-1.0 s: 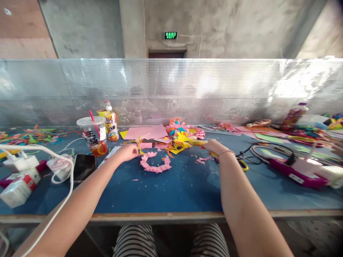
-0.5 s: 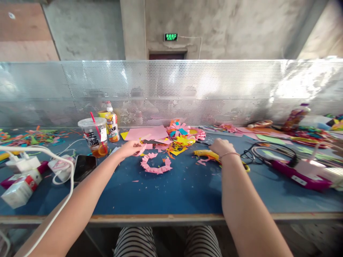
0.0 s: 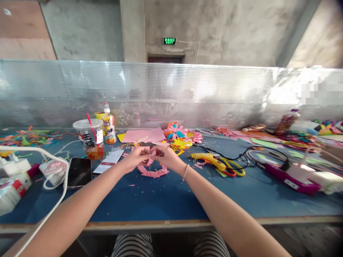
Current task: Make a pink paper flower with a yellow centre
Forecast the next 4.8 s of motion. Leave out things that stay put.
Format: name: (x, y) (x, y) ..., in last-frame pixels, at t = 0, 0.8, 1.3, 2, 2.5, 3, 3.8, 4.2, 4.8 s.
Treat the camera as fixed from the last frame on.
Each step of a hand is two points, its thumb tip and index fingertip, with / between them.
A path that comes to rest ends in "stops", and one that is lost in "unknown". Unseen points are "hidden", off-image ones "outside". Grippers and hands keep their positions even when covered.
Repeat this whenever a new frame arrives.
left hand: (153, 155)/(151, 155) (150, 159)/(148, 160) (150, 158)/(148, 158) (149, 156)/(147, 149) stops
right hand: (153, 158)/(150, 153) (161, 151)/(159, 148) (163, 147)/(162, 145) (161, 147)/(161, 144) (159, 147)/(162, 148) stops

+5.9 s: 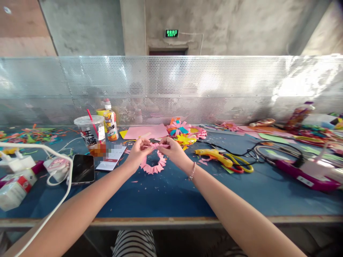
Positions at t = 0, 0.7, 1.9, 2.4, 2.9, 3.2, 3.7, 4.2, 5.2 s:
pink fringed paper ring: (153, 159) (150, 160) (145, 158) (147, 159) (149, 160) stops
yellow hot glue gun: (213, 155) (213, 155) (207, 153) (210, 153) (189, 130) (179, 136) (172, 142) (171, 141) (193, 147)
left hand: (155, 147)/(149, 143) (149, 145)/(147, 142) (141, 149)/(138, 146) (143, 150)/(139, 146) (147, 149)/(144, 147) (147, 151)/(142, 147) (148, 151)/(143, 148) (147, 151)/(143, 148) (146, 149)/(143, 146)
right hand: (157, 146)/(162, 146) (169, 137)/(170, 138) (203, 155)/(209, 149) (211, 155)/(214, 155) (188, 139)/(192, 135) (180, 143)/(183, 138) (175, 148)/(177, 142) (177, 147)/(177, 142) (192, 144)/(199, 138)

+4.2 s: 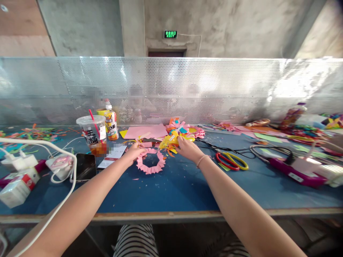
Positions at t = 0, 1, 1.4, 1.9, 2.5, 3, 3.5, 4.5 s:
pink fringed paper ring: (151, 161) (150, 160) (150, 158) (150, 156) (152, 155) (154, 155) (156, 154) (155, 152)
yellow hot glue gun: (171, 141) (191, 146) (201, 150) stops
left hand: (148, 150)/(143, 147) (147, 148)/(143, 145) (146, 147)/(143, 144) (147, 144)/(144, 142) stops
right hand: (176, 146)/(177, 142) (191, 143)/(197, 138) (159, 156)/(161, 159) (159, 148)/(161, 149) (159, 145)/(163, 147) (160, 145)/(162, 143) (163, 144)/(165, 143) (162, 142)/(165, 142)

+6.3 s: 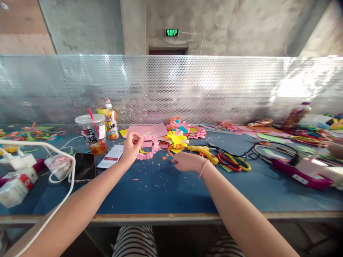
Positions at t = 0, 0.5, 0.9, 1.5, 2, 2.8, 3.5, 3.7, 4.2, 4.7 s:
pink fringed paper ring: (146, 147) (147, 148) (148, 148) (149, 149) (149, 150) (151, 152) (151, 152) (151, 153) (153, 153) (154, 155)
left hand: (143, 139)/(139, 137) (143, 139)/(138, 137) (143, 139)/(139, 137) (145, 140)/(141, 139) (145, 140)/(141, 139) (147, 141)/(142, 140) (146, 141)/(142, 139) (146, 142)/(142, 139) (148, 142)/(144, 140) (151, 142)/(144, 140)
right hand: (178, 166)/(178, 171) (173, 146)/(175, 146) (175, 142)/(175, 143) (173, 144)/(173, 143) (173, 143)/(176, 142) (167, 147)/(167, 143) (160, 147)/(161, 140) (161, 145)/(161, 145) (163, 145)/(165, 146) (162, 144)/(164, 147)

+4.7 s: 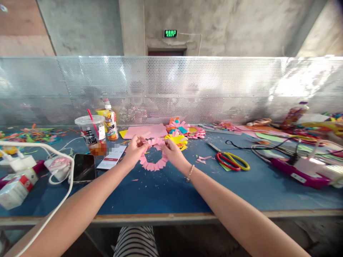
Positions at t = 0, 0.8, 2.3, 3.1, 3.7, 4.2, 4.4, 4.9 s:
left hand: (150, 142)/(144, 141) (149, 142)/(145, 141) (146, 141)/(144, 141) (150, 145)/(151, 143) (150, 144)/(152, 143) (151, 145)/(152, 143) (151, 144)/(152, 143) (145, 141)/(146, 140)

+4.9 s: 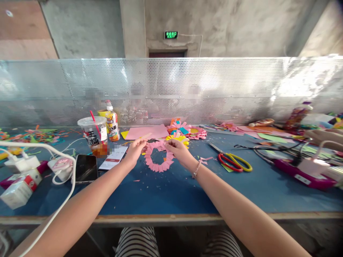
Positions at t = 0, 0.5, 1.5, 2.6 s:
pink fringed paper ring: (159, 156) (159, 162) stops
left hand: (147, 142)/(147, 141) (143, 139)/(141, 137) (151, 143)/(159, 145) (151, 143)/(153, 143)
right hand: (165, 143)/(167, 147) (167, 154)/(168, 155) (162, 150)/(161, 153) (176, 142)/(179, 147)

